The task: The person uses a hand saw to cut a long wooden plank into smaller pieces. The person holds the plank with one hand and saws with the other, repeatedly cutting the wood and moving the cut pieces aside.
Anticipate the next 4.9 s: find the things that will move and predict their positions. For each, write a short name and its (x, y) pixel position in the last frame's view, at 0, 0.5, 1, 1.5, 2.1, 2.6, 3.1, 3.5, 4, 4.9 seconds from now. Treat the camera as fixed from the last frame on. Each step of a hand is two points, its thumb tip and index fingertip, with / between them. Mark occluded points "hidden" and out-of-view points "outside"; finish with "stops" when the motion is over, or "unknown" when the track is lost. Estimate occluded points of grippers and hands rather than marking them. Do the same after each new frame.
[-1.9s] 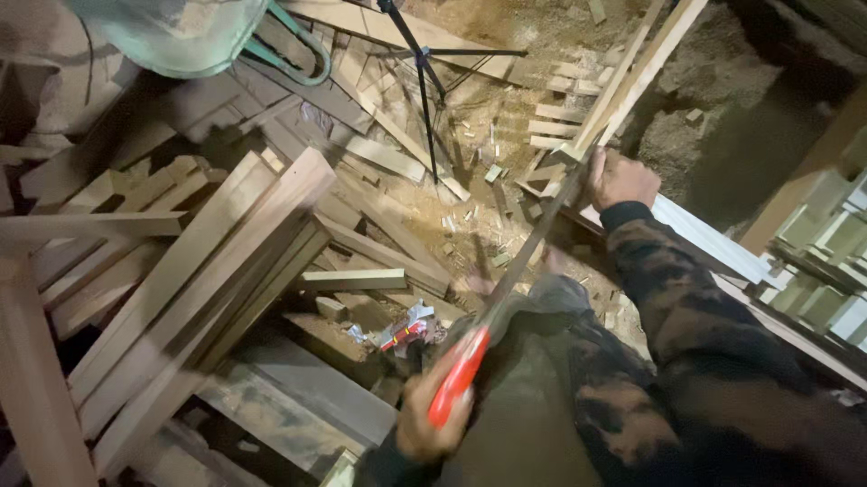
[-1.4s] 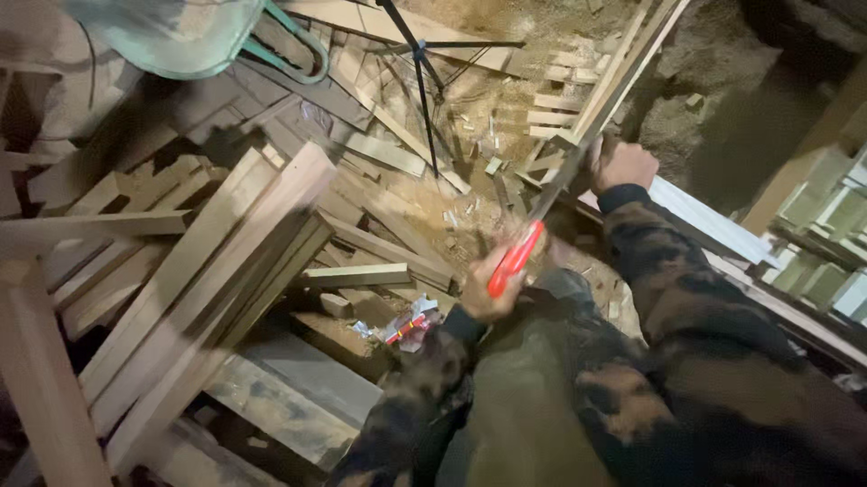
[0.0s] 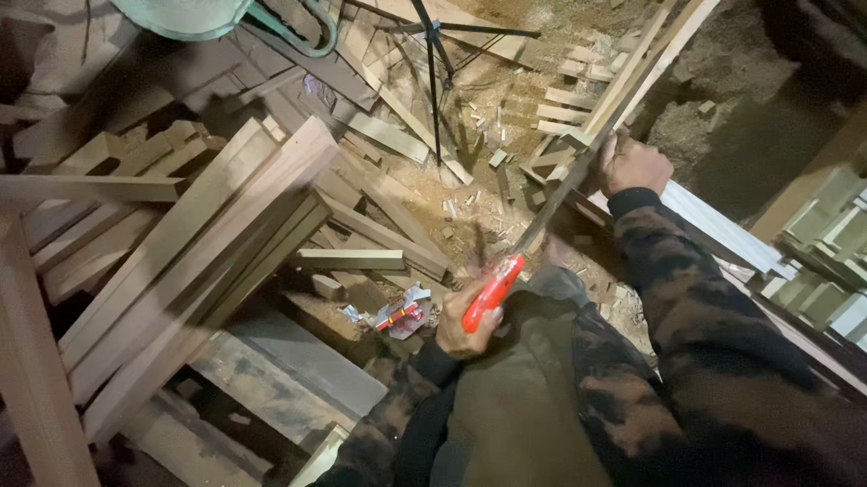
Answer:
hand saw with red handle: (545, 216) (561, 195) (549, 206) (522, 251) (525, 242) (449, 214) (395, 156) (452, 149) (435, 177) (429, 202)
pale wooden plank with notched ends: (680, 204) (680, 201) (678, 203) (680, 203) (682, 203) (641, 203) (620, 96) (586, 195) (596, 215) (627, 222)
left hand: (496, 309)/(494, 278) (512, 288)/(516, 254) (505, 293)/(509, 252) (463, 350)/(474, 307) (472, 332)/(474, 302) (409, 311)/(416, 278) (408, 234)/(428, 215) (358, 247)/(382, 234) (343, 285)/(367, 284) (351, 304)/(369, 277)
right hand: (611, 134)/(622, 156) (610, 137)/(618, 143) (611, 142)/(619, 150) (613, 139)/(616, 148) (611, 128)/(619, 142) (561, 165)/(586, 137) (609, 126)/(621, 116) (623, 210)/(623, 198) (648, 225)/(622, 225) (653, 224)/(616, 248)

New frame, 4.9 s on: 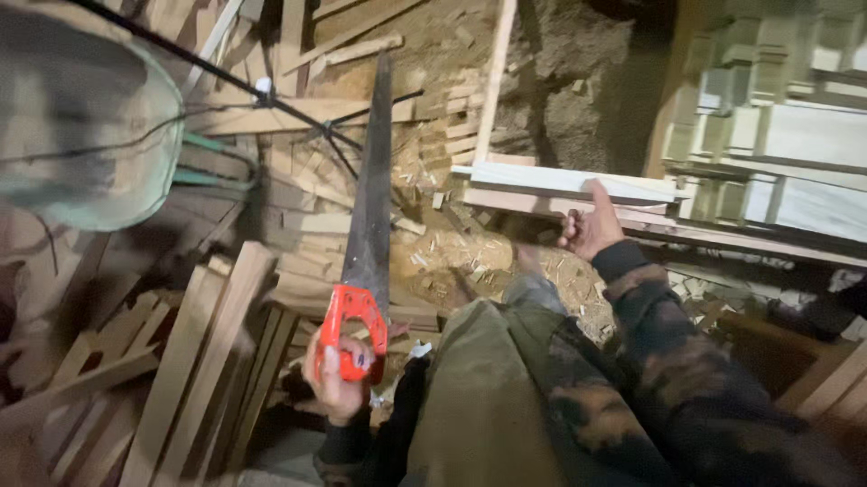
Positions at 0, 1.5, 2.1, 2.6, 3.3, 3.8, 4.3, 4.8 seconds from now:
hand saw with red handle: (367, 237) (454, 249) (448, 263) (443, 265) (439, 285) (462, 201) (471, 157) (446, 265)
pale wooden plank with notched ends: (569, 184) (587, 182) (584, 178) (585, 174) (588, 174) (591, 173) (583, 161) (589, 172)
left hand: (328, 351)/(340, 322) (448, 331)/(438, 300) (435, 369)/(427, 328) (432, 373)/(422, 327) (423, 391)/(414, 346) (456, 294)/(447, 258) (474, 252)/(468, 228) (426, 380)/(422, 334)
right hand: (590, 176)/(571, 211) (498, 151)/(518, 158) (496, 151)/(517, 160) (514, 159)/(521, 152) (503, 171)/(523, 151) (511, 168)/(519, 142) (510, 166)/(516, 141) (520, 169)/(522, 148)

